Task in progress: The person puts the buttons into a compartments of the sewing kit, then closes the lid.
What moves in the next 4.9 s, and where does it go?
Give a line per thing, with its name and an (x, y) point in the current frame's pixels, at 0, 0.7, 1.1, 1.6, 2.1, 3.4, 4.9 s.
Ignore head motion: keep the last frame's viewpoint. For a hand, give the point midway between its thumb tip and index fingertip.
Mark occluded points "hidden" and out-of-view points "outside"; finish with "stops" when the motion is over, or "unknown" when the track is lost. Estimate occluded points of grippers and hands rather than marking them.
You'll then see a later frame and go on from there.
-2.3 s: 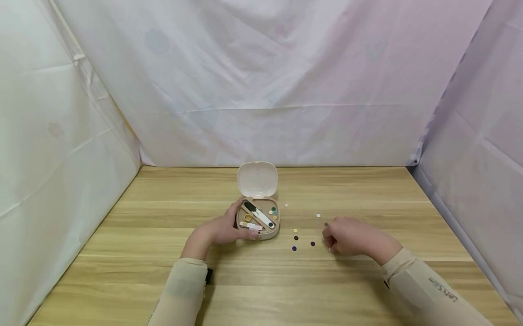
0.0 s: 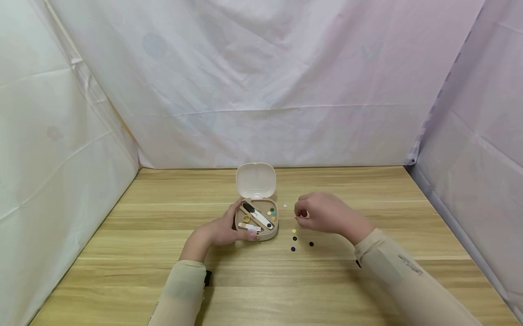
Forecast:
pale pink button: (296, 217) hidden hidden hidden (265, 210) stops
right hand: (302, 221) (277, 210) (269, 211) (268, 213) (270, 213) (324, 221) (328, 229)

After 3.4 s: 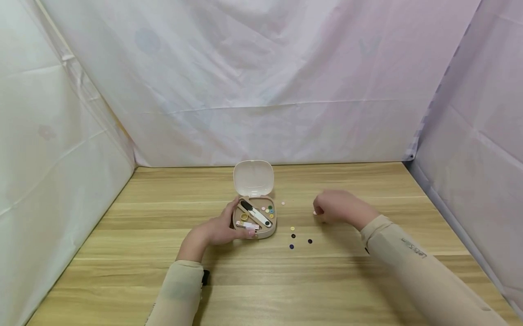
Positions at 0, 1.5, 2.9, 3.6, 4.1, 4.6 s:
gray-green button: hidden (321, 221) hidden hidden hidden (267, 209)
right hand: (322, 219) (326, 226) (279, 208) (267, 210) stops

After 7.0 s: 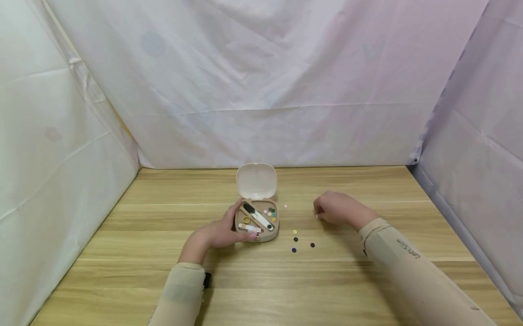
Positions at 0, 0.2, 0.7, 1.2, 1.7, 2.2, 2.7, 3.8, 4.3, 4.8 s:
white button: (317, 216) (316, 217) (306, 213) (294, 209) (283, 205) hidden hidden (260, 210) stops
right hand: (321, 218) (320, 218) (321, 219) (320, 218) (286, 209) (262, 211) (263, 212) (306, 240) (314, 251) (316, 249)

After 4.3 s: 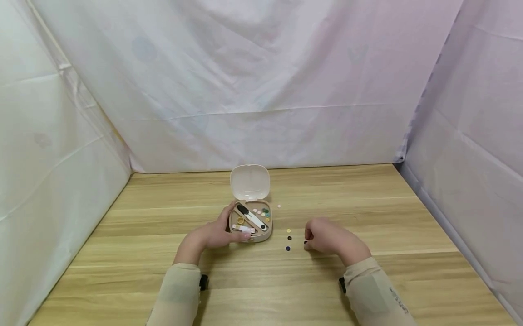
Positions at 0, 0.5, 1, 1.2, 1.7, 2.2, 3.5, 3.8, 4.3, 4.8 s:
dark purple button: (305, 242) (305, 241) (306, 240) (306, 240) hidden hidden hidden hidden (262, 214) (262, 214)
right hand: (308, 248) (310, 246) (309, 246) (310, 246) (312, 242) (301, 230) (264, 218) (263, 218) (271, 213) (284, 216)

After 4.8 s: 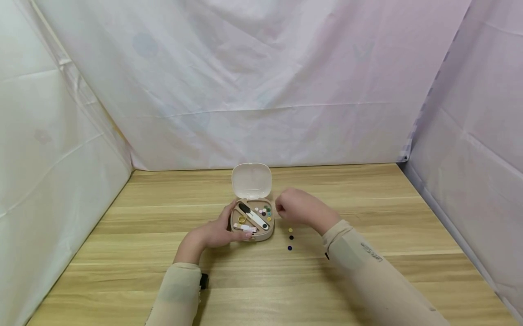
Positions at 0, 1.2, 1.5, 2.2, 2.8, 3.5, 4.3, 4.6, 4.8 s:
black button: (291, 237) (290, 237) (291, 237) hidden hidden hidden (261, 208) stops
right hand: (286, 216) (294, 239) (294, 239) (294, 239) (294, 233) (281, 218) (262, 206) stops

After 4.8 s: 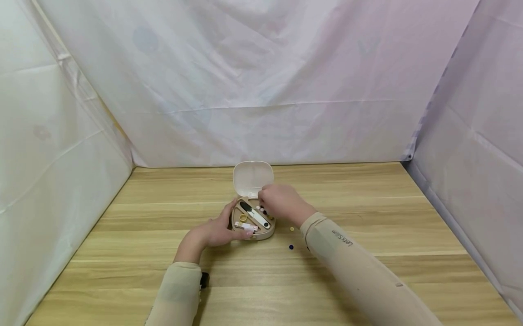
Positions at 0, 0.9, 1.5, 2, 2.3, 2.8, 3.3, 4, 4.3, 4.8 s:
yellow button: (292, 229) (292, 229) (292, 229) (292, 229) (292, 229) (292, 229) (293, 228) (294, 227) (295, 227) (289, 213)
right hand: (263, 205) (290, 223) (292, 231) (294, 231) (293, 227) (293, 233) (289, 230) (293, 229) (295, 225) (292, 210)

